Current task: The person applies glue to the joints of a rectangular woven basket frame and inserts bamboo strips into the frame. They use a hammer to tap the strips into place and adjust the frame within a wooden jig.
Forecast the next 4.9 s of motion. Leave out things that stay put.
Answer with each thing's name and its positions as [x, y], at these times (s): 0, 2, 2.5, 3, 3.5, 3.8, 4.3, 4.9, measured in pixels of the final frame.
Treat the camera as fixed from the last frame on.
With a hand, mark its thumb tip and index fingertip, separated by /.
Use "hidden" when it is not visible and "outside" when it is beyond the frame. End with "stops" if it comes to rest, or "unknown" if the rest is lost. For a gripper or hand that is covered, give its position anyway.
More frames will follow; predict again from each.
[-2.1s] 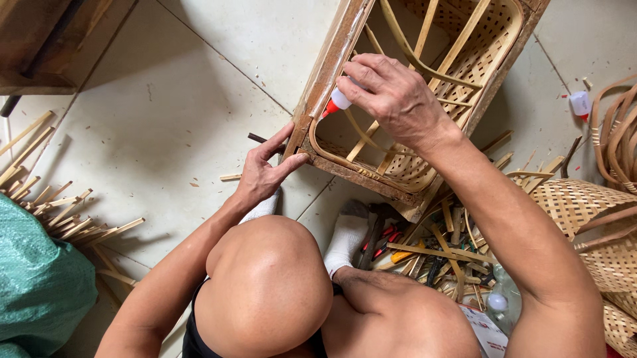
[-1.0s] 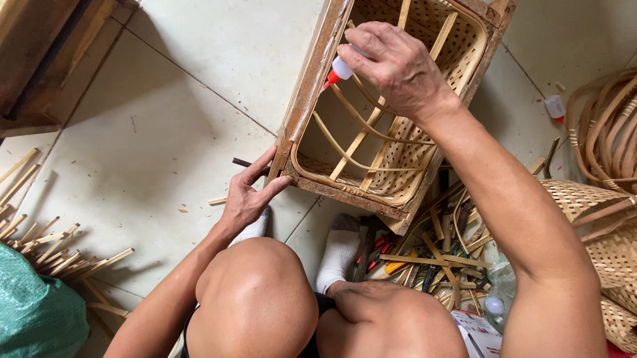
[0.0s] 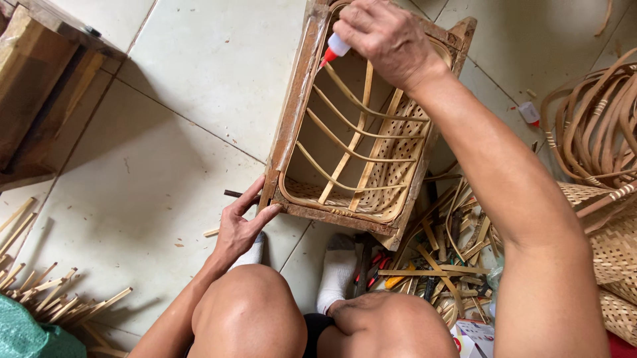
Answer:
small white glue bottle with red nozzle: [337, 46] outside [395, 20] [417, 25] [428, 35] [432, 43] [455, 57] [452, 125]
right hand: [349, 24]/[345, 23] outside [399, 33]/[407, 12] [421, 36]/[427, 18] [434, 46]/[441, 31] [438, 55]/[444, 38] [459, 67]/[467, 55] [463, 128]/[439, 133]

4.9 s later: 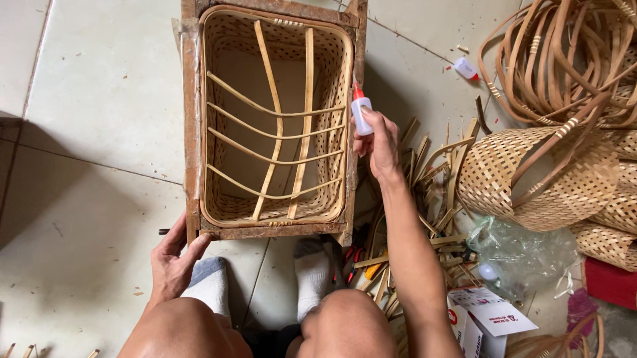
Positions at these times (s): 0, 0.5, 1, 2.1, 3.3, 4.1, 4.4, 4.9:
small white glue bottle with red nozzle: [361, 111] [360, 120] [373, 88] [366, 94] [359, 191] [345, 235] [348, 234] [312, 236]
right hand: [370, 113]/[355, 122] [360, 121]/[354, 125] [368, 99]/[368, 92] [368, 95]/[361, 100] [364, 193]/[359, 196] [345, 247]/[354, 224] [351, 243]/[356, 223] [316, 246]/[316, 227]

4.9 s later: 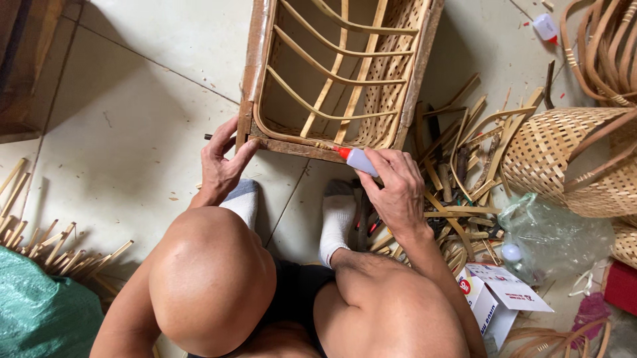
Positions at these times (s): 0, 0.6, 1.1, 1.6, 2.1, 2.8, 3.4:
small white glue bottle with red nozzle: [359, 161] [326, 151] [302, 141] [323, 111] [271, 74] [281, 16] outside
right hand: [361, 173]/[367, 150] [331, 162]/[333, 141] [313, 152]/[309, 128] [333, 125]/[331, 97] [282, 63]/[267, 56] outside outside

